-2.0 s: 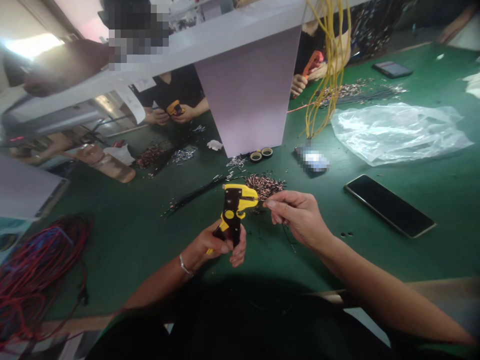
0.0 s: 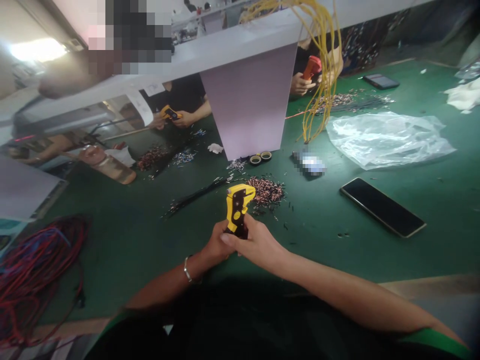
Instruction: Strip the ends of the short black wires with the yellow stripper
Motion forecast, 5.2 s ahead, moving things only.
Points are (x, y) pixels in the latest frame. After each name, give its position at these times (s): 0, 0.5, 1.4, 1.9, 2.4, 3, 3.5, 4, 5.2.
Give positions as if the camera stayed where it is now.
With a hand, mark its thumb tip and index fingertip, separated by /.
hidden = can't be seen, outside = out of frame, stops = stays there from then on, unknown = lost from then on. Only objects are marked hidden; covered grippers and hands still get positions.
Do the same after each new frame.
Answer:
yellow and black wire stripper: (238, 209) (241, 211) (233, 207) (237, 211) (236, 204) (229, 200) (220, 191) (227, 196) (228, 197)
small bunch of short black wires: hidden hidden (282, 199) (277, 210) (283, 210) (283, 208) (275, 220) (270, 227) (286, 223)
left hand: (249, 245)/(241, 239) (251, 239)/(240, 239) (248, 234)/(243, 232) (249, 240)/(245, 238) (245, 236)/(242, 232) (240, 232)/(241, 222) (238, 218)/(235, 210) (243, 226)/(239, 217) (239, 229)/(239, 218)
right hand: (224, 237)/(235, 232) (230, 234)/(238, 229) (270, 197)/(266, 187) (262, 199)/(260, 199) (269, 195)/(267, 197) (270, 199)/(268, 203) (263, 217)/(257, 226) (259, 223)/(253, 231) (268, 214)/(266, 224)

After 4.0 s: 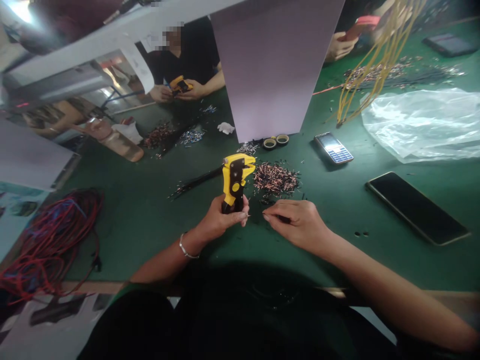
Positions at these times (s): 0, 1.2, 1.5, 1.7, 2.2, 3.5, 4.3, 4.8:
yellow and black wire stripper: (235, 182) (236, 183) (238, 182) (238, 186) (250, 196) (255, 203) (243, 190) (245, 194)
small bunch of short black wires: (281, 219) (300, 217) (302, 209) (300, 207) (295, 210) (276, 222) (284, 204) (287, 199)
left hand: (250, 215)/(247, 204) (246, 217)/(246, 206) (242, 220)/(252, 206) (240, 228)/(255, 210) (249, 238)/(265, 217) (267, 238)/(255, 234) (247, 228)/(253, 220) (240, 233)/(258, 223)
right hand: (269, 214)/(261, 221) (281, 205)/(277, 215) (286, 196)/(282, 204) (288, 195)/(282, 203) (286, 198)/(276, 207) (269, 214)/(263, 220) (284, 190)/(273, 187) (280, 192)/(278, 195)

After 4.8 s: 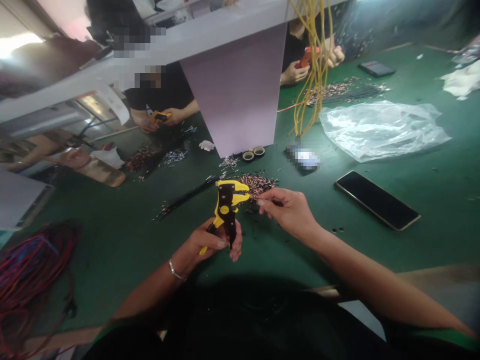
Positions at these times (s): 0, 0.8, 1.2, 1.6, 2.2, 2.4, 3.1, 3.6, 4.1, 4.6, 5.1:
small bunch of short black wires: (266, 208) (269, 206) (271, 206) (270, 204) (274, 206) (274, 205) (276, 205) (271, 205) (270, 206) (271, 210) (272, 211)
left hand: (225, 247)/(242, 234) (222, 247)/(240, 235) (223, 247)/(240, 234) (223, 252)/(240, 239) (221, 252)/(240, 240) (220, 252)/(239, 241) (219, 252)/(239, 239) (221, 253)/(240, 240) stops

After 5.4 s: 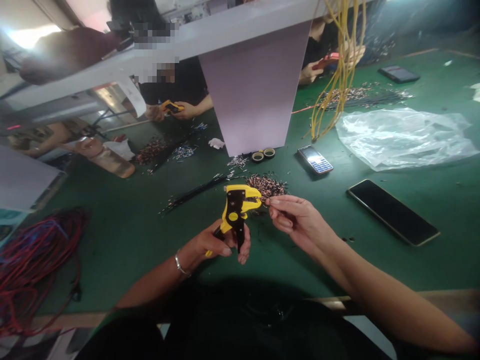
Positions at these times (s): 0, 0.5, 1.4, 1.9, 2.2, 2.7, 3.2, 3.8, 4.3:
yellow and black wire stripper: (235, 213) (237, 214) (236, 213) (236, 214) (235, 213) (234, 208) (224, 199) (221, 196) (226, 199)
small bunch of short black wires: (283, 214) (280, 216) (279, 218) (279, 217) (278, 216) (277, 214) (287, 207) (278, 214) (269, 229)
left hand: (229, 256)/(248, 240) (229, 256)/(250, 241) (234, 253)/(248, 240) (241, 249)/(245, 242) (242, 249)/(243, 242) (241, 244)/(239, 239) (232, 235)/(232, 229) (232, 228)/(237, 218) (242, 230)/(240, 222)
right hand: (269, 203)/(270, 205) (268, 207)/(267, 208) (266, 206)/(265, 208) (267, 205)/(266, 207) (267, 204)/(265, 206) (265, 203)/(263, 205) (272, 200)/(273, 201) (265, 214)/(261, 219) (259, 227)/(250, 235)

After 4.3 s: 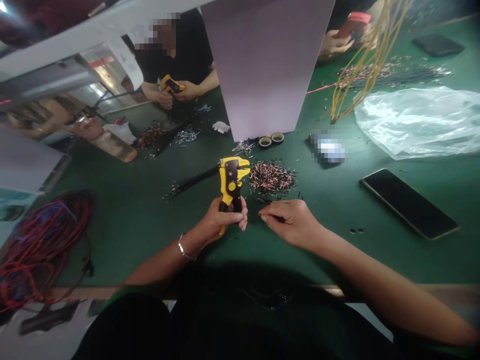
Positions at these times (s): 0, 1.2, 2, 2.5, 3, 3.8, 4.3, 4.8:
yellow and black wire stripper: (231, 185) (231, 183) (239, 187) (236, 186) (239, 190) (249, 200) (248, 199) (241, 192)
small bunch of short black wires: (275, 217) (277, 218) (275, 222) (289, 201) (291, 204) (278, 216) (276, 215) (283, 195)
left hand: (247, 217)/(245, 209) (246, 214)/(244, 204) (240, 215)/(241, 207) (233, 226)/(251, 210) (242, 231)/(254, 211) (258, 234)/(256, 225) (261, 229)/(249, 224) (244, 230)/(250, 218)
right hand: (265, 215)/(255, 222) (265, 214)/(255, 220) (268, 216)/(259, 226) (277, 191)/(272, 190) (279, 196)/(271, 201) (270, 209)/(266, 224) (267, 209)/(261, 219) (279, 190)/(270, 192)

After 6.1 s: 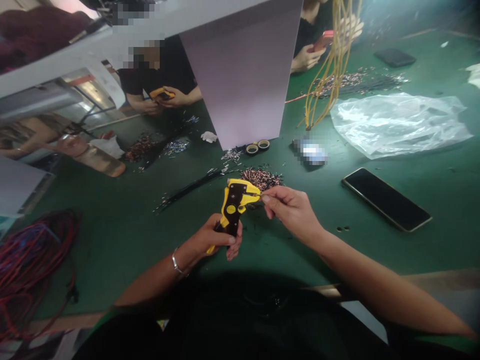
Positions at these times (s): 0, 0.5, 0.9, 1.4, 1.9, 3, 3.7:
left hand: (238, 243)/(240, 236) (239, 238)/(236, 234) (238, 237)/(236, 232) (228, 250)/(247, 235) stops

